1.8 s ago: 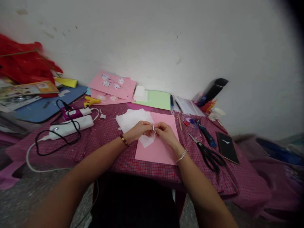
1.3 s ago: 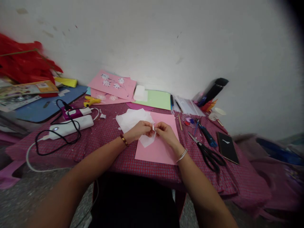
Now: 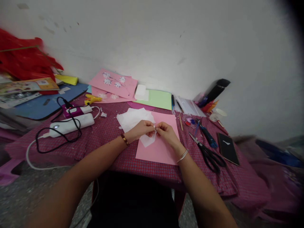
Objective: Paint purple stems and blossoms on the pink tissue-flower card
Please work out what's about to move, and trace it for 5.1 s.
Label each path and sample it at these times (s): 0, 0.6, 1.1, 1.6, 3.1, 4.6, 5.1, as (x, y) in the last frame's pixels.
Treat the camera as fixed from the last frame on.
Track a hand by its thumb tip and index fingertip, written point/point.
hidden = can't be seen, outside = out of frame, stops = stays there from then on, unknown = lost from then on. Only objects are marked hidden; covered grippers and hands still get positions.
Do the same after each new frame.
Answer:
left hand: (154, 130)/(154, 132) (153, 130)/(154, 131) (153, 128)/(153, 129) (153, 129)/(152, 129) (157, 137)/(154, 136) (153, 133)/(154, 135) (154, 133)/(153, 135)
right hand: (155, 128)/(157, 129) (156, 128)/(157, 129) (156, 130)/(156, 130) (154, 136)/(156, 135) (158, 133)/(159, 131) (158, 135)/(157, 134) (157, 135)/(157, 134)

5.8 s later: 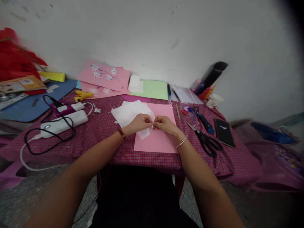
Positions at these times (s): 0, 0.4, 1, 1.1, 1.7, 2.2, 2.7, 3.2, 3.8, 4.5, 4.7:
white tissue sheet: (145, 128) (145, 128) (145, 128) (145, 128) (146, 128) (146, 127) (147, 128) (147, 127) (146, 124) (147, 122) (148, 120)
right hand: (153, 124)/(154, 125) (153, 124)/(153, 124) (154, 124)/(153, 125) (154, 124)/(153, 125) (154, 124)/(154, 125) (154, 125)/(155, 124) (155, 124)/(156, 123) (155, 123)/(156, 122) (154, 123)/(156, 122) (155, 120)/(158, 119) (153, 119)/(157, 117)

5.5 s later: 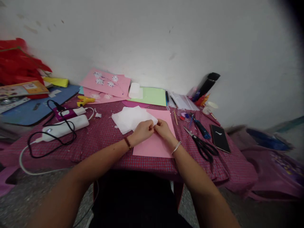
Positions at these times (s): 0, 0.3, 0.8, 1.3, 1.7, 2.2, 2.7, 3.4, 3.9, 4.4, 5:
white tissue sheet: (148, 120) (148, 119) (149, 121) (149, 120) (149, 120) (149, 121) (149, 119) (149, 119) (148, 120) (148, 122) (146, 126)
left hand: (150, 128)/(149, 130) (150, 128)/(149, 129) (151, 126)/(151, 127) (150, 126)/(150, 128) (151, 127)/(150, 129) (150, 126)/(151, 124) (149, 124)/(153, 121) (151, 124)/(152, 124) (152, 122)/(151, 127) (150, 123)/(150, 127) (149, 123)/(150, 124)

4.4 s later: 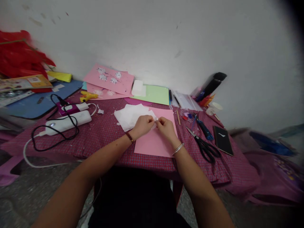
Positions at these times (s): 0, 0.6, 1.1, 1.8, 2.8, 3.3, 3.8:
left hand: (153, 122)/(152, 125) (151, 121)/(152, 122) (153, 121)/(153, 122) (153, 119)/(152, 123) (152, 118)/(151, 121) (150, 120)/(149, 117) (146, 121)/(154, 121)
right hand: (157, 122)/(158, 126) (156, 123)/(156, 126) (156, 121)/(157, 123) (156, 121)/(157, 123) (159, 119)/(160, 122) (161, 120)/(162, 121) (163, 120)/(164, 116)

